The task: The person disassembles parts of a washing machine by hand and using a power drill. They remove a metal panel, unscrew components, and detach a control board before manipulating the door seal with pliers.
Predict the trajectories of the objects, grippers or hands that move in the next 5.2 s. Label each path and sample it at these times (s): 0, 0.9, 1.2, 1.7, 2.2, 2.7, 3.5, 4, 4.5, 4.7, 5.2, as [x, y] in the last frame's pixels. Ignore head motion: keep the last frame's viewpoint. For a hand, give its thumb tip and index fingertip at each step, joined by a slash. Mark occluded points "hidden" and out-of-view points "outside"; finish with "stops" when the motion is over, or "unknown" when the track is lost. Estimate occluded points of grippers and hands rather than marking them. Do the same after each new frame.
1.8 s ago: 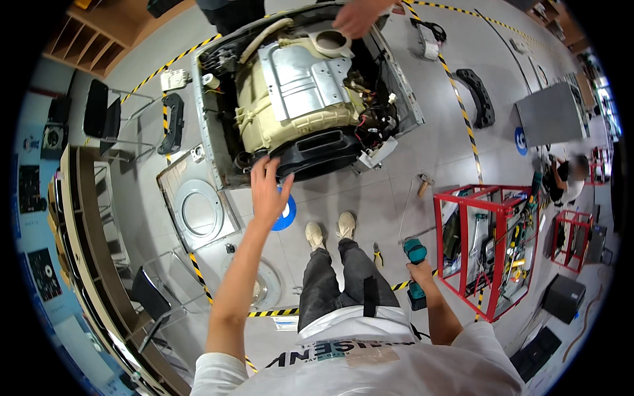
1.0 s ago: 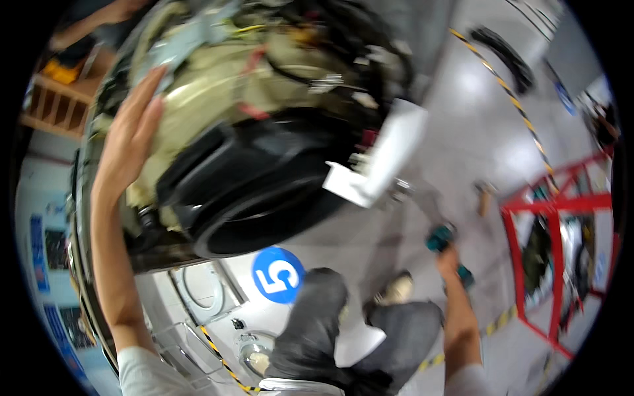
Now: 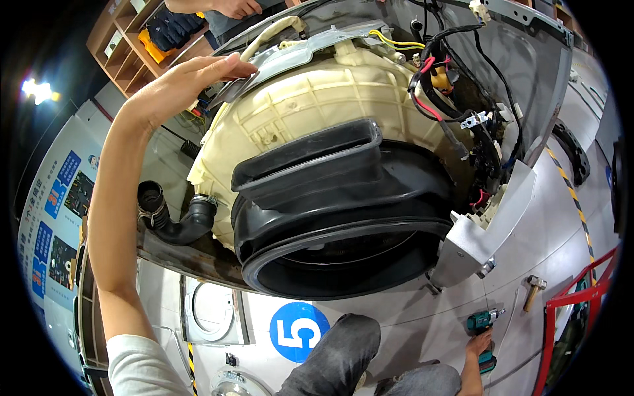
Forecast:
left hand: [239, 56]/[250, 70] [242, 101]/[245, 76] [238, 108]/[243, 78] [218, 111]/[238, 76] [225, 108]/[243, 73] [231, 105]/[243, 74] [226, 99]/[241, 70] [212, 112]/[231, 79] [224, 108]/[237, 89] [221, 128]/[241, 107] [208, 180]/[223, 147]
right hand: [475, 340]/[493, 328] [526, 295]/[546, 277] [453, 265]/[470, 231] [429, 225]/[435, 181] [427, 224]/[430, 184] [424, 225]/[430, 185] [426, 227]/[430, 186] [418, 234]/[425, 194] [536, 280]/[557, 251] unknown

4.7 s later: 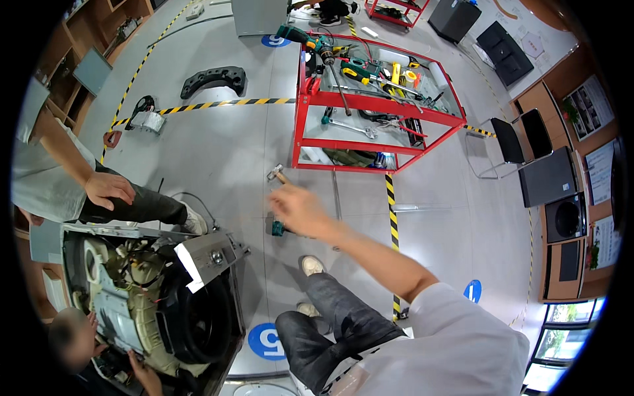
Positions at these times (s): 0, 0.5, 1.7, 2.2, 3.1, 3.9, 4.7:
teal power drill with long bit: [309, 42] [309, 42] [295, 37] [294, 20] outside outside outside
left hand: [140, 363]/[128, 349] [170, 375]/[152, 364] outside [353, 386]/[347, 388] [294, 334]/[347, 295] outside outside
right hand: [276, 205]/[276, 199] [355, 120]/[350, 127] [303, 48]/[304, 36] [297, 31]/[299, 16] [404, 389]/outside outside [361, 391]/[344, 385]

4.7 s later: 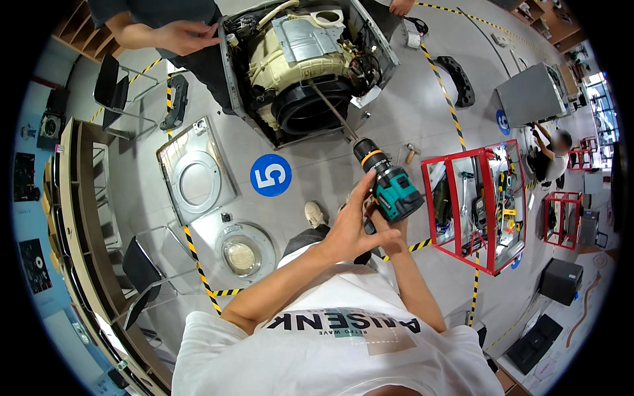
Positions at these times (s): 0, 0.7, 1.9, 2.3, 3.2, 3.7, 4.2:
teal power drill with long bit: [388, 193] [492, 193] [499, 182] [507, 179] hidden hidden hidden
silver control panel with circuit board: [365, 104] [365, 104] [365, 104] [365, 104] [367, 104] [374, 108] [401, 87]
left hand: [391, 229]/[368, 174] [316, 170]/[316, 172] [282, 218]/[276, 225] [318, 177]/[309, 176] [366, 114]/[350, 106] [374, 109]/[360, 101] [397, 102]/[385, 84]
right hand: [368, 211]/[372, 197] [481, 188]/[482, 188] [496, 192]/[506, 189] [505, 188]/[512, 188] [372, 113]/[382, 100] [386, 105]/[399, 88] [414, 78]/[415, 63]

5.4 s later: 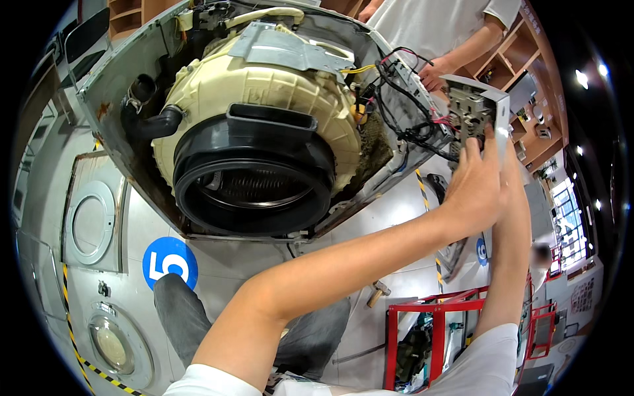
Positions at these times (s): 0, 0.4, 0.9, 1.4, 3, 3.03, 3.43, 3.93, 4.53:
silver control panel with circuit board: [475, 148] [466, 144] [455, 160] [450, 181] [427, 153] [427, 154] [399, 204] stops
left hand: [501, 185]/[482, 128] [488, 164]/[490, 140] [492, 159]/[492, 141] [456, 152]/[453, 136] [430, 115]/[422, 107] [428, 114]/[420, 105] [283, 87]/[277, 83] [187, 176]/[171, 151] [310, 142]/[315, 126]
right hand: [509, 162]/[498, 145] [486, 153]/[478, 137] [467, 189]/[483, 162] [458, 174]/[485, 157] [451, 145]/[462, 130] [451, 145]/[462, 131] [463, 148]/[473, 142] [339, 185]/[342, 180] [330, 181]/[333, 176]

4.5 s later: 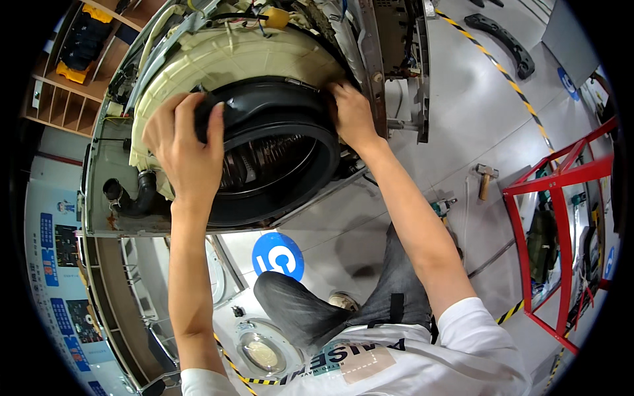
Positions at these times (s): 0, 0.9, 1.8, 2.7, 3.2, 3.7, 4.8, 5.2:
yellow and black pliers: hidden hidden hidden hidden [434, 303] [432, 308] [442, 290] [479, 240]
left hand: [217, 106]/[204, 93] [281, 80]/[278, 74] [284, 80]/[279, 74] [276, 77]/[271, 70] [257, 65]/[252, 55] unknown
right hand: [330, 99]/[328, 91] [325, 99]/[326, 91] [321, 94]/[325, 90] [324, 106]/[329, 98] [466, 263]/[466, 264] [423, 314]/[438, 311] [437, 282]/[438, 289] [468, 242]/[474, 242]

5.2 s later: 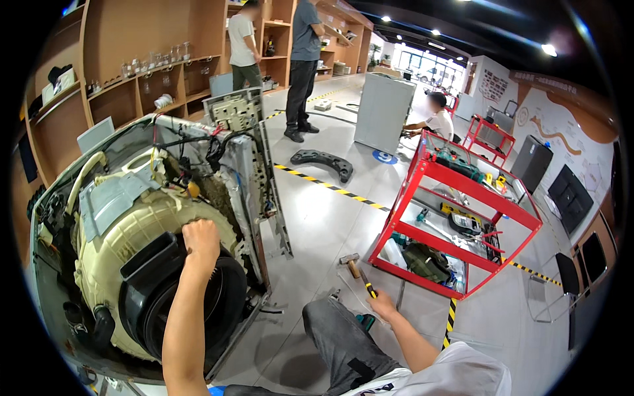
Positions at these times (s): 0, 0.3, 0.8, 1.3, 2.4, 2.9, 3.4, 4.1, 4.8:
yellow and black pliers: [369, 287] [365, 287] [330, 309] [325, 309] stops
left hand: [206, 236]/[208, 237] [203, 237]/[204, 237] [200, 237]/[200, 237] [202, 235]/[203, 236] [199, 234]/[199, 235] [198, 235]/[197, 234] [198, 235]/[198, 233] [202, 231]/[203, 230] [203, 227]/[201, 226]
right hand: [366, 301]/[371, 299] [355, 289]/[353, 292] [321, 309]/[317, 314] [319, 307]/[315, 314] [318, 305]/[312, 312] [318, 306]/[313, 313] [319, 306]/[313, 314] [328, 302]/[320, 311] [329, 301]/[321, 310]

